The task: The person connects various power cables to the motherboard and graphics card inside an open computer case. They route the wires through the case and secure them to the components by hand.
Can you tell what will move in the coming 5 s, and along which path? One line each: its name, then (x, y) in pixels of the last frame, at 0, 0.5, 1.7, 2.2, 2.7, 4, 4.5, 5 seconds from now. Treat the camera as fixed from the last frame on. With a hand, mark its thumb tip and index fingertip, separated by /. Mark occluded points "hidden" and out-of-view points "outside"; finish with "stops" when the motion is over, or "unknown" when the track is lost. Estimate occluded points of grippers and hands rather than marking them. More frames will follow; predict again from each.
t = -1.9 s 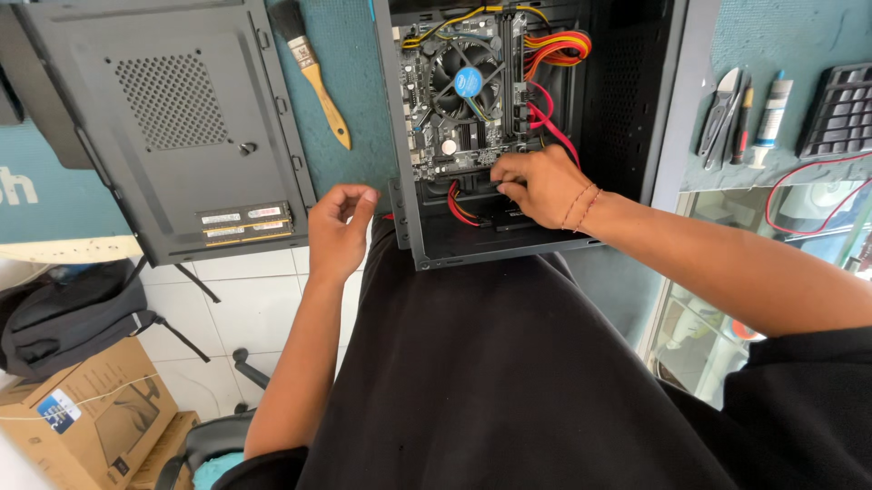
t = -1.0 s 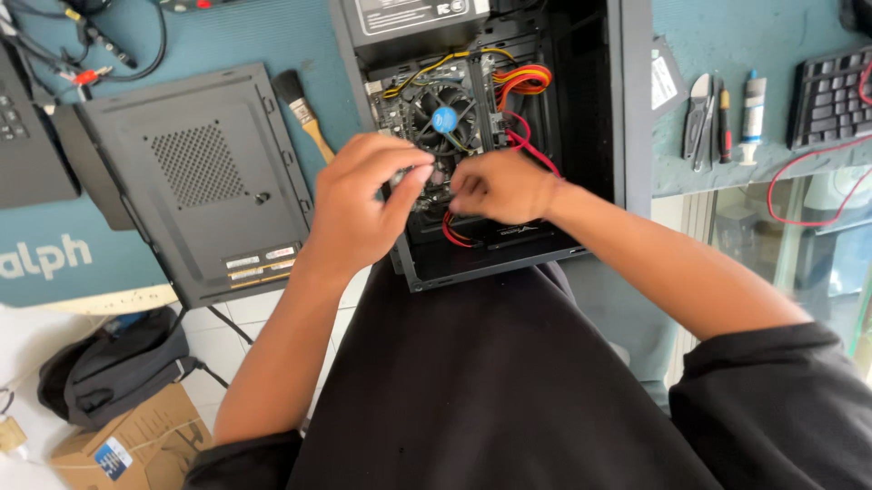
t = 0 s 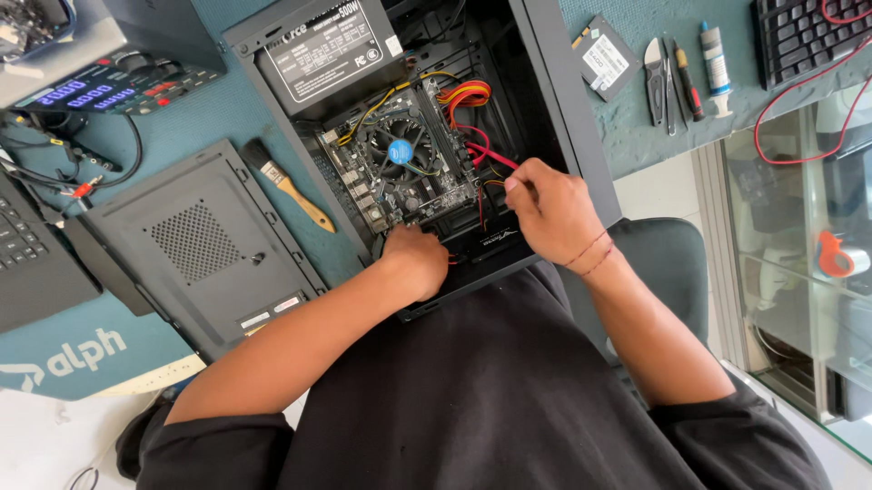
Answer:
red SATA data cable: (496, 157) (478, 148) (472, 135) (472, 141) (472, 147) hidden (531, 178) (530, 176)
left hand: (426, 273)/(423, 269) (438, 183)/(443, 183) (447, 120)/(432, 133) (447, 119)/(433, 130) (444, 122)/(435, 133) (436, 145)/(434, 138) (434, 144)/(430, 131) (433, 145)/(423, 137)
right hand: (510, 180)/(512, 193) (491, 163)/(484, 152) (467, 162)/(478, 157) (462, 163)/(476, 155) (487, 157)/(495, 148) (455, 152)/(468, 150) (462, 151)/(470, 151) (457, 155)/(473, 155)

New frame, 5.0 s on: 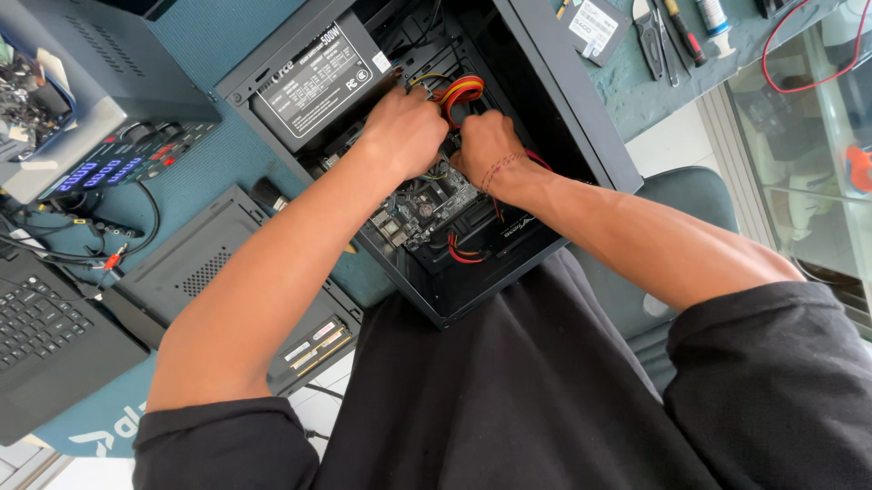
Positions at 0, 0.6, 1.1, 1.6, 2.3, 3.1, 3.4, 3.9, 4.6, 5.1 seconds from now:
left hand: (434, 150)/(423, 144) (435, 154)/(419, 144) (431, 152)/(419, 142) (428, 149)/(417, 145) (422, 147)/(414, 148) (353, 140)/(392, 138) (337, 102)/(334, 83) (341, 105)/(336, 91) (363, 107)/(361, 116) (460, 219)/(444, 226)

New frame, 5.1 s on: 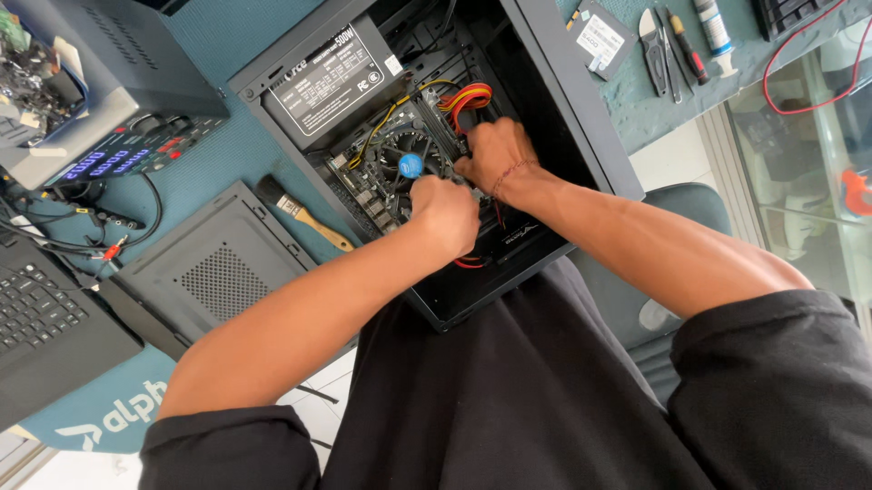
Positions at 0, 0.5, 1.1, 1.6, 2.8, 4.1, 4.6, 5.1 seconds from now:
red SATA data cable: hidden (479, 142) (485, 148) (480, 147) hidden (471, 161) stops
red, orange and yellow power cable bundle: (470, 95) (470, 95) (470, 95) (470, 95) (470, 95) (450, 109) (442, 109) (442, 110)
left hand: (465, 223)/(450, 230) (469, 228)/(461, 186) (465, 232)/(459, 179) (462, 235)/(473, 204) (456, 195)/(451, 195) (434, 207)/(408, 180) (424, 214)/(400, 193) (423, 211)/(401, 197)
right hand: (466, 161)/(473, 155) (483, 169)/(491, 162) (492, 187)/(502, 170) (491, 171)/(496, 165) (483, 179)/(471, 163) (457, 115)/(459, 124) (436, 87)/(410, 90) (437, 91)/(407, 97)

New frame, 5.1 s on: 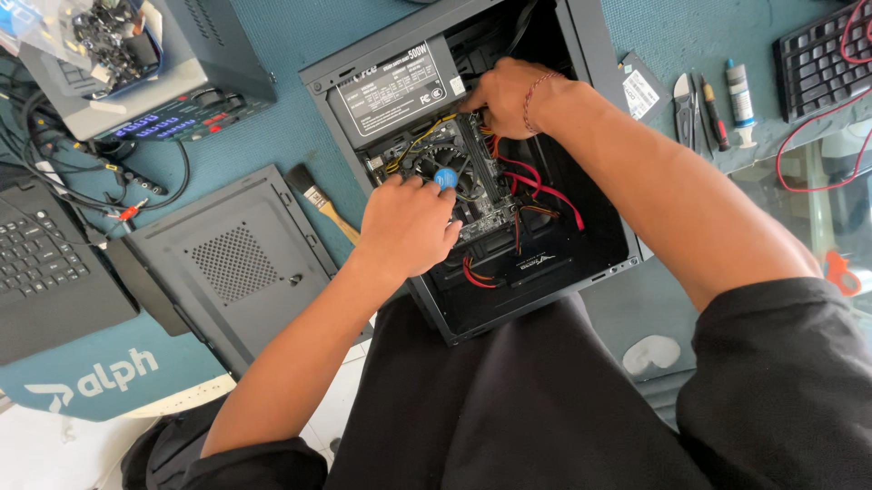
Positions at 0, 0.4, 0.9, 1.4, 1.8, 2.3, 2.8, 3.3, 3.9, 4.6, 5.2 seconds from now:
red SATA data cable: (540, 186) (540, 186) (523, 174) (521, 170) (521, 170) (518, 167) (514, 163) (513, 158) (515, 158) stops
red, orange and yellow power cable bundle: (488, 131) (480, 122) (515, 125) stops
left hand: (458, 224)/(437, 207) (459, 223)/(440, 205) (459, 222)/(450, 196) (463, 223)/(453, 195) (463, 224)/(456, 193) (463, 224)/(455, 193) (462, 225)/(454, 194) (471, 243)/(458, 203) (456, 231)/(460, 204) (454, 233)/(461, 203) (456, 239)/(463, 204)
right hand: (491, 113)/(458, 113) (494, 115)/(458, 117) (539, 191)/(531, 181) (520, 199)/(514, 193) (522, 205)/(515, 199) (515, 202)/(518, 201) (511, 203)/(520, 197) stops

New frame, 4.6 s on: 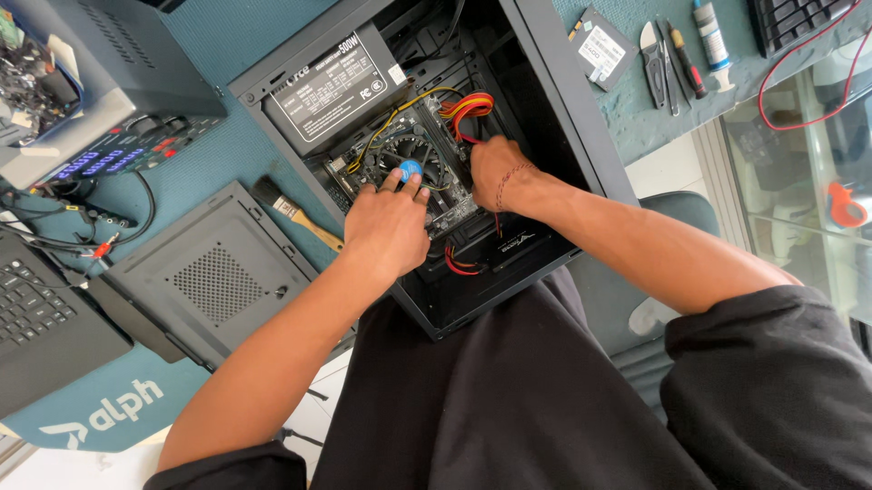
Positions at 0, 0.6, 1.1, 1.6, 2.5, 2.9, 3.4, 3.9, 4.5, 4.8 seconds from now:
red SATA data cable: (467, 137) (470, 138) (470, 139) (544, 188) (478, 148) (477, 144) (474, 146) (471, 146) (473, 145) (481, 152)
left hand: (420, 226)/(424, 194) (423, 233)/(426, 194) (426, 226)/(425, 194) (475, 244)/(493, 213) (468, 251)/(468, 258) (465, 253)/(468, 262) (468, 253)/(470, 260) (478, 249)/(476, 257) (469, 254)/(471, 257) (464, 250)/(481, 197)
right hand: (478, 181)/(485, 171) (478, 180)/(485, 172) (482, 183)/(488, 175) (487, 180)/(495, 175) (482, 186)/(486, 184) (486, 187)/(490, 181) (480, 185)/(492, 181) (479, 184)/(488, 185) (483, 181)/(487, 182) (495, 176)/(490, 178)

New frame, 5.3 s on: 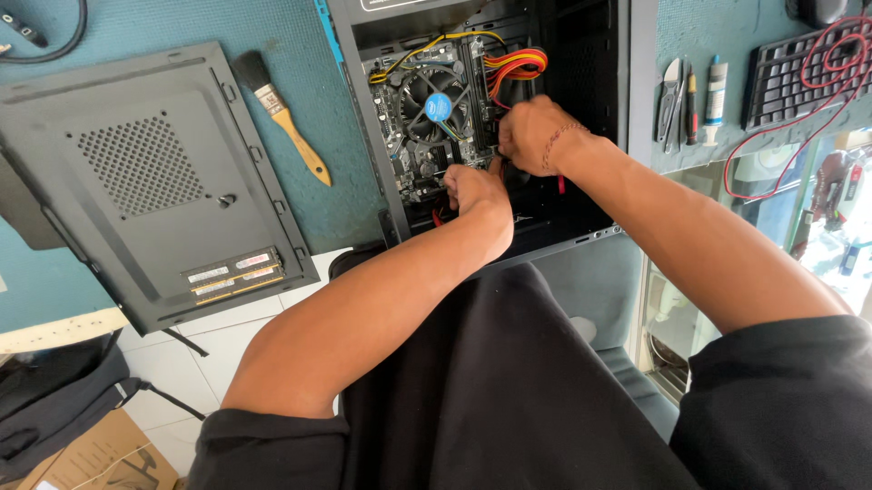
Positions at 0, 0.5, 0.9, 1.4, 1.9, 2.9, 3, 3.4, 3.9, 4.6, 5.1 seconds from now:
left hand: (468, 213)/(483, 182) (470, 215)/(485, 178) (467, 212)/(493, 166) (470, 227)/(496, 158) (465, 231)/(496, 159) (470, 210)/(492, 165) (470, 212)/(495, 166) (471, 211)/(494, 166) (469, 214)/(495, 165) (469, 213)/(500, 163) (463, 221)/(490, 172)
right hand: (502, 149)/(505, 150) (502, 150)/(509, 147) (503, 144)/(508, 148) (526, 139)/(509, 150) (510, 150)/(516, 156) (500, 145)/(506, 148) (497, 143)/(505, 142) (502, 150)/(507, 152) (505, 145)/(512, 154) (503, 149)/(507, 148) (499, 152)/(505, 145)

